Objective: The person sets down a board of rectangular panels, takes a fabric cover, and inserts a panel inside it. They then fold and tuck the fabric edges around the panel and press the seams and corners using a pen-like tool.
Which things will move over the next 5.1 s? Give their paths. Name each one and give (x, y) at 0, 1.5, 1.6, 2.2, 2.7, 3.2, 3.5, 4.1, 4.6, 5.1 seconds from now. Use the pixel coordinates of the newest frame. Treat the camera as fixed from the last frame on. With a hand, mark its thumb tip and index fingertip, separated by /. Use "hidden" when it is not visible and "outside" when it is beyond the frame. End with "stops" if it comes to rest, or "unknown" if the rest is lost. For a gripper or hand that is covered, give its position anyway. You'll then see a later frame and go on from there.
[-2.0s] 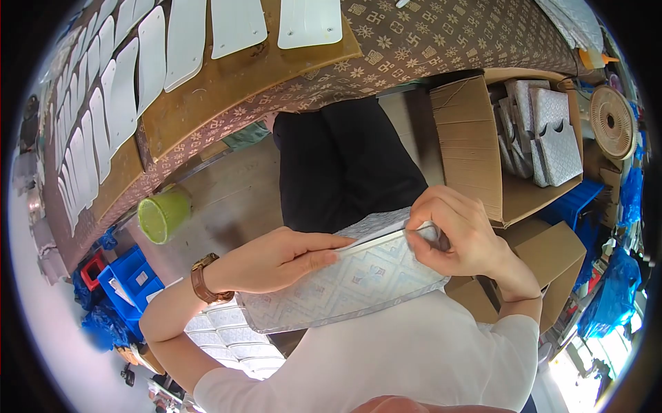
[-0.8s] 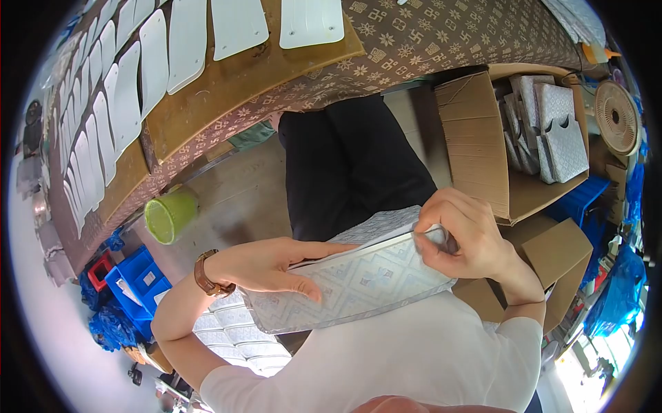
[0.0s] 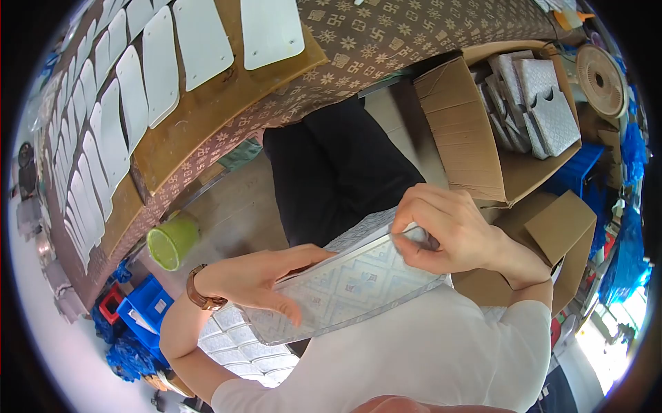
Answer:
patterned gray fabric cover with panel: (346, 283) (361, 281) (362, 283) (362, 282) (359, 283) (353, 286) (348, 289) (332, 294) (324, 296) (316, 302)
left hand: (314, 313)/(340, 252) (355, 297)/(382, 242) (353, 299)/(381, 242) (400, 242)/(399, 244) (404, 261)/(412, 251) (376, 264)/(380, 263) (363, 271)/(367, 274) (333, 265)/(348, 276) (302, 320)/(334, 271) (287, 327)/(334, 275)
right hand: (406, 235)/(407, 227) (423, 253)/(420, 232) (423, 255)/(417, 232) (425, 236)/(427, 240) (425, 248)/(427, 246) (414, 252)/(421, 249) (400, 258)/(412, 252) (381, 263)/(393, 254) (380, 258)/(386, 250) (348, 272)/(345, 270)

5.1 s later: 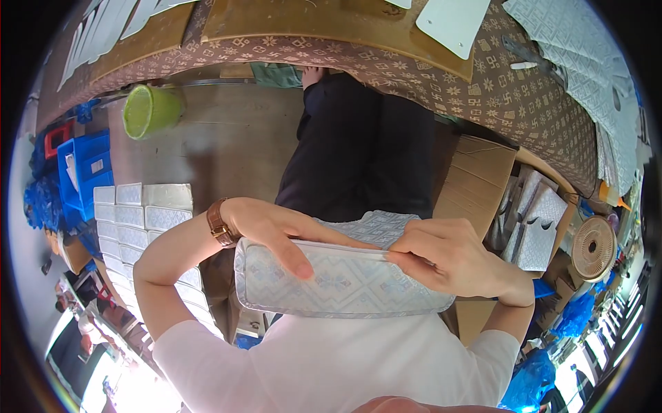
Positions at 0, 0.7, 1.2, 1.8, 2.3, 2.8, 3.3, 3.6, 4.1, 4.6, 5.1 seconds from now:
patterned gray fabric cover with panel: (344, 273) (352, 276) (353, 282) (346, 285) (329, 275) (323, 281) (314, 287) (324, 289) (322, 290) (315, 290) (302, 285)
left hand: (307, 287)/(368, 254) (313, 298)/(376, 257) (377, 261)/(370, 261) (347, 272)/(344, 276) (301, 235)/(329, 258) (277, 230)/(318, 254) (283, 253)/(315, 261) (313, 275)/(319, 273) (295, 279)/(302, 281) (281, 277)/(290, 279) (260, 268)/(269, 274)
right hand: (395, 260)/(399, 257) (404, 259)/(401, 253) (398, 263)/(396, 261) (380, 265)/(390, 265) (366, 264)/(377, 262) (368, 263)/(380, 259) (364, 272)/(368, 269) (362, 272)/(365, 270) (343, 271)/(352, 267) (310, 270)/(321, 265) (290, 266)/(299, 257)

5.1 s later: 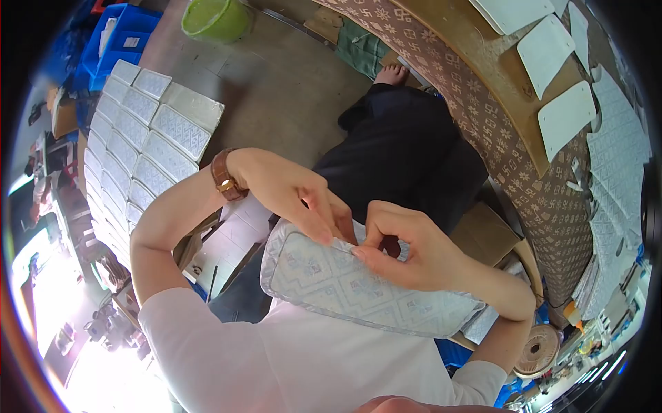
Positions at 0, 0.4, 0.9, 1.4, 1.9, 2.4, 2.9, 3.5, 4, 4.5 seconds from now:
patterned gray fabric cover with panel: (364, 285) (372, 266) (375, 270) (384, 273) (391, 275) (437, 283) (437, 297) (437, 293) (459, 288) (440, 258)
left hand: (326, 248)/(320, 256) (324, 232)/(342, 217) (330, 238)/(345, 212) (336, 236)/(357, 211) (332, 237)/(350, 217) (412, 236)/(421, 229) (453, 303)/(442, 291) (441, 298)/(440, 288) (460, 287)/(472, 265) (395, 238)/(407, 178)
right hand: (359, 260)/(373, 255) (377, 234)/(390, 238) (377, 223)/(386, 236) (378, 226)/(394, 234) (382, 230)/(401, 238) (484, 278)/(481, 278) (467, 297)/(467, 294) (475, 303)/(472, 295) (506, 296)/(487, 274) (518, 246)/(514, 249)

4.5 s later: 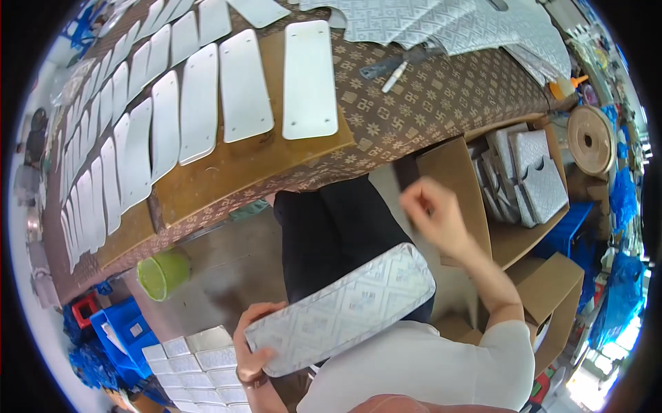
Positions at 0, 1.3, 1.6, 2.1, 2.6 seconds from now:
patterned gray fabric cover with panel: (341, 308) (323, 323) (326, 321) (310, 320) (302, 321)
white pen-like tool: (394, 76) (311, 334) (315, 346) (305, 340) (301, 346)
left hand: (269, 348)/(266, 304) (277, 336)/(265, 293) (279, 341)/(255, 304) (266, 353)/(265, 335) (255, 348)/(267, 336)
right hand: (407, 201)/(409, 205) (284, 335)/(281, 329) (288, 343)/(288, 341) (282, 341)/(283, 340) (282, 348)/(279, 343)

